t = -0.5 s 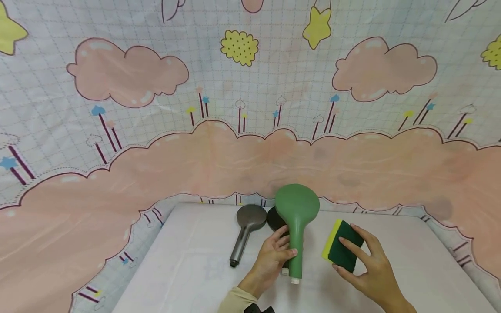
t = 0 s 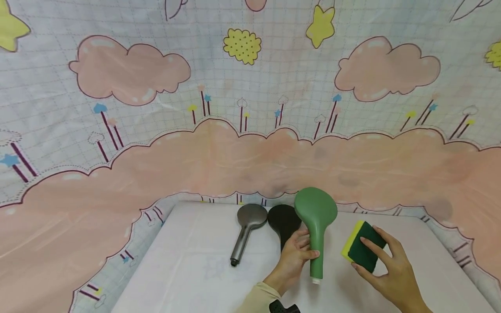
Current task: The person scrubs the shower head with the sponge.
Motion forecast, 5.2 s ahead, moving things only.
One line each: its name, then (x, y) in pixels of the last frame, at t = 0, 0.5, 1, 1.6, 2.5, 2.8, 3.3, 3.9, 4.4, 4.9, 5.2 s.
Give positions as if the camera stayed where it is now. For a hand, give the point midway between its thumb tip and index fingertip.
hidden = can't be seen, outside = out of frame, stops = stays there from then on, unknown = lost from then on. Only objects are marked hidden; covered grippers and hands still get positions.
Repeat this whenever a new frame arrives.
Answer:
yellow and green sponge: (364, 246) (370, 250) (368, 250) (369, 253) (368, 253) (367, 253) (361, 249) (338, 237) (329, 232) (324, 233) (324, 234)
left hand: (310, 241) (317, 245) (319, 245) (320, 242) (321, 245) (315, 246) (302, 241) (280, 237) (278, 242) stops
right hand: (349, 253) (358, 257) (356, 258) (357, 260) (356, 260) (354, 260) (349, 256) (329, 244) (319, 238) stops

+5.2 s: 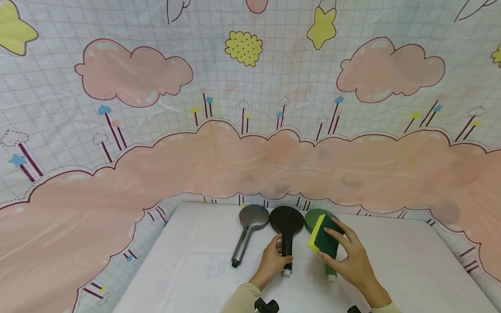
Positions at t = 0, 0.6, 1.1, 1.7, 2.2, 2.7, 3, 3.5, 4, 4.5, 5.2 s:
black shower head: (287, 233) (285, 234) (283, 227) (279, 217) (284, 215) (286, 217) (286, 216) (283, 216) stops
yellow and green sponge: (326, 237) (327, 238) (326, 237) (321, 234) (316, 230) (311, 227) (308, 226) (303, 231) (305, 231) (314, 226) (301, 236)
left hand: (282, 245) (279, 246) (276, 245) (272, 236) (272, 235) (274, 235) (273, 235) (271, 236) (270, 237) stops
right hand: (316, 241) (317, 243) (317, 242) (311, 240) (305, 235) (298, 232) (296, 232) (290, 238) (293, 237) (303, 232) (288, 243)

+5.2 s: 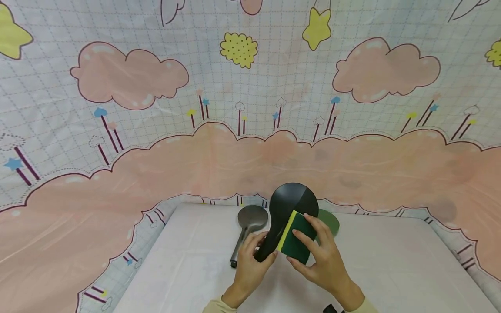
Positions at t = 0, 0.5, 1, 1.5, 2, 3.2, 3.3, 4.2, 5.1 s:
black shower head: (281, 221) (283, 224) (285, 228) (285, 229) (285, 229) (287, 235) (287, 236) (286, 236) (288, 240)
yellow and green sponge: (297, 237) (309, 230) (321, 224) (311, 230) (317, 227) (325, 224) (325, 224) (316, 229) (324, 224)
left hand: (269, 241) (268, 245) (267, 250) (267, 249) (267, 252) (270, 258) (271, 260) (271, 260) (271, 266)
right hand: (285, 244) (298, 236) (310, 230) (301, 238) (305, 234) (317, 229) (317, 229) (306, 236) (315, 229)

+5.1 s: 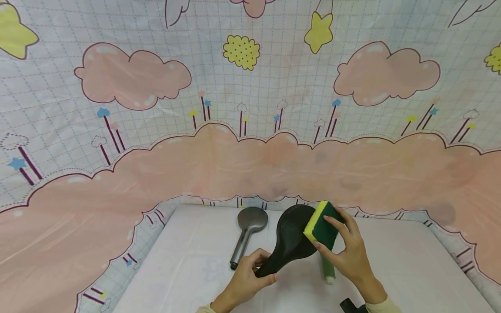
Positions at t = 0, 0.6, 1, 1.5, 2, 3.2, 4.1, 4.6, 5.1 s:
yellow and green sponge: (324, 225) (312, 232) (314, 230) (323, 225) (317, 227) (326, 223) (309, 230) (313, 225) (307, 229)
right hand: (315, 231) (302, 238) (304, 236) (314, 231) (309, 233) (318, 227) (301, 237) (303, 231) (299, 236)

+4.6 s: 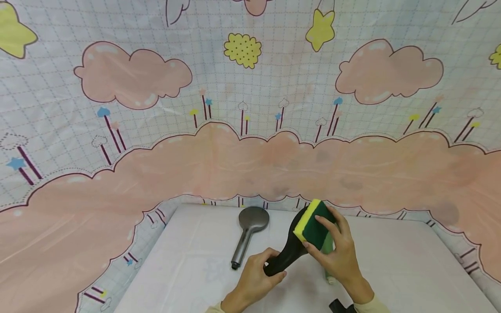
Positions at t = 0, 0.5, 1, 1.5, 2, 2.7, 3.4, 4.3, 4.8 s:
black shower head: (292, 245) (288, 245) (287, 233) (289, 227) (287, 225) stops
yellow and green sponge: (315, 224) (309, 229) (307, 231) (318, 226) (320, 226) (311, 231) (323, 224) (309, 232) (307, 233)
left hand: (279, 265) (281, 261) (279, 257) (278, 252) (277, 250) (274, 245) stops
right hand: (305, 231) (301, 236) (297, 238) (307, 232) (311, 232) (301, 237) (313, 231) (299, 239) (298, 242)

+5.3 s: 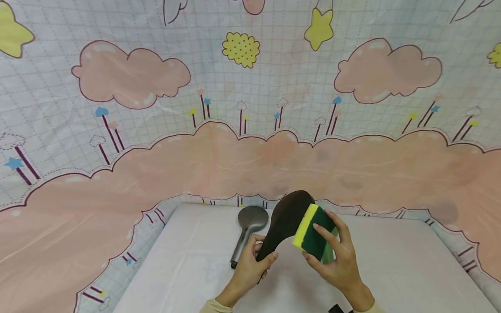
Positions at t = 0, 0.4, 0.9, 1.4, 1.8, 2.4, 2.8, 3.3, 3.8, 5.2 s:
black shower head: (282, 228) (282, 232) (282, 236) (281, 232) (280, 234) (278, 241) (278, 238) (280, 238) stops
yellow and green sponge: (314, 231) (321, 229) (326, 229) (323, 230) (324, 231) (327, 233) (324, 232) (320, 228) (321, 226) (325, 219)
left hand: (269, 247) (268, 251) (266, 255) (266, 250) (263, 252) (258, 260) (259, 259) (263, 257) stops
right hand: (306, 239) (313, 234) (319, 233) (317, 235) (317, 236) (321, 233) (316, 235) (312, 236) (313, 233) (319, 226)

